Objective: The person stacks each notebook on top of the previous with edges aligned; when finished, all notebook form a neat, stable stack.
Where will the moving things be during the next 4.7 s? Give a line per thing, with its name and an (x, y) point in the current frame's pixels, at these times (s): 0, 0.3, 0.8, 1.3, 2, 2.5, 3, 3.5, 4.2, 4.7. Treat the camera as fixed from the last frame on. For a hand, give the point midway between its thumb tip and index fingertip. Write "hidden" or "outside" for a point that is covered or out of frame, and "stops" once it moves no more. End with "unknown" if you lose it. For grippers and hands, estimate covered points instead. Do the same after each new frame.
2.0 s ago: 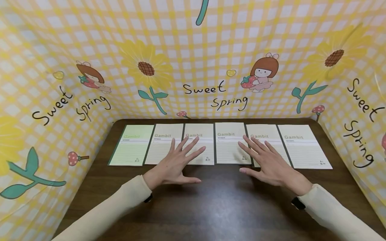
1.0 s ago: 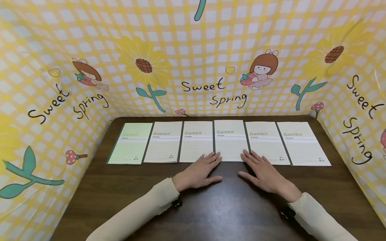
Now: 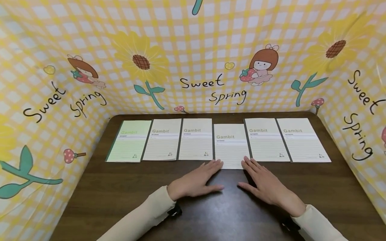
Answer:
cream Gambit notebook: (232, 145) (232, 145) (232, 146) (232, 146) (231, 145) (217, 142) (201, 139) (197, 138) stops
left hand: (216, 172) (208, 159) (202, 155) (206, 157) (208, 156) (194, 153) (178, 150) (175, 149) (175, 149) (171, 148)
right hand: (233, 171) (240, 162) (246, 161) (246, 162) (242, 163) (228, 159) (212, 156) (207, 155) (206, 156) (205, 151)

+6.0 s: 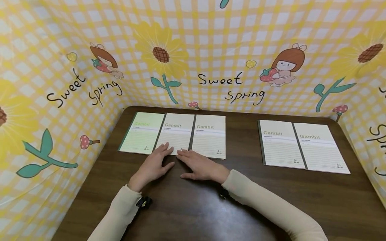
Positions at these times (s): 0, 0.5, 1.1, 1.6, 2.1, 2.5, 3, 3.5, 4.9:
cream Gambit notebook: (175, 134) (171, 144) (170, 150) (170, 151) (170, 151) (168, 153) (180, 144) (201, 136) (208, 135)
left hand: (167, 155) (165, 167) (160, 167) (146, 157) (144, 159) (144, 161) (157, 154) (176, 147) (185, 143)
right hand: (172, 165) (171, 178) (169, 180) (178, 167) (181, 162) (177, 163) (190, 155) (209, 147) (216, 145)

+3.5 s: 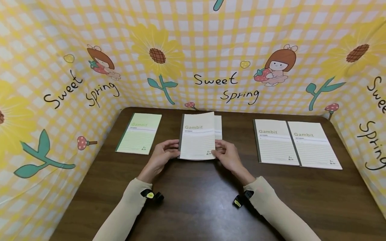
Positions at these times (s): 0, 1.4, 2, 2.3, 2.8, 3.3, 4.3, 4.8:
left hand: (174, 147) (182, 143) (182, 143) (182, 143) (179, 141) (161, 144) (127, 149) (136, 161)
right hand: (206, 146) (213, 145) (213, 145) (213, 144) (213, 142) (197, 140) (137, 161) (149, 166)

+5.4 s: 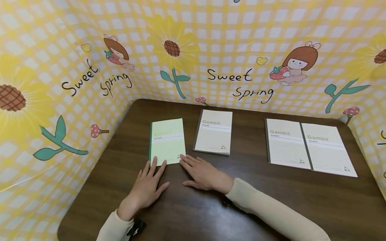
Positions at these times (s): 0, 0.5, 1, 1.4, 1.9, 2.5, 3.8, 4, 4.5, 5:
green Gambit notebook: (167, 141) (168, 142) (168, 146) (168, 150) (179, 137) (206, 130) (214, 130) stops
left hand: (162, 170) (156, 160) (143, 157) (145, 163) (155, 152) (182, 140) (190, 138) (190, 138) (190, 138) (194, 135)
right hand: (175, 170) (175, 165) (182, 156) (181, 160) (190, 151) (214, 143) (221, 146) (221, 147) (221, 147) (236, 149)

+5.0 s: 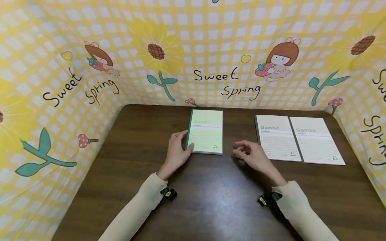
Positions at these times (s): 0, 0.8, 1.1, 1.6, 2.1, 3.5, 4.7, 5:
cream Gambit notebook: (277, 137) (277, 137) (277, 137) (276, 137) (262, 142) (256, 151) (230, 137) (219, 135)
left hand: (185, 137) (245, 158) (258, 166) (258, 167) (244, 171) (231, 157) (206, 147) (195, 143)
right hand: (228, 148) (280, 160) (280, 164) (278, 165) (264, 171) (269, 165) (241, 152) (228, 148)

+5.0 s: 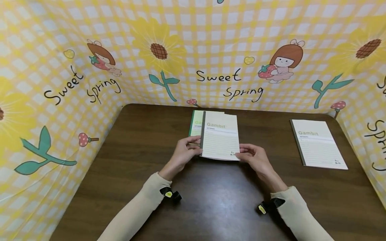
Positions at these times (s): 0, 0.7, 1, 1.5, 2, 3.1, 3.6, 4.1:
cream Gambit notebook: (220, 136) (207, 132) stops
left hand: (196, 144) (184, 138) (184, 138) (184, 138) (184, 139) (223, 152) (262, 171) (293, 172)
right hand: (230, 149) (215, 144) (215, 144) (215, 144) (215, 145) (247, 161) (281, 166) (314, 164)

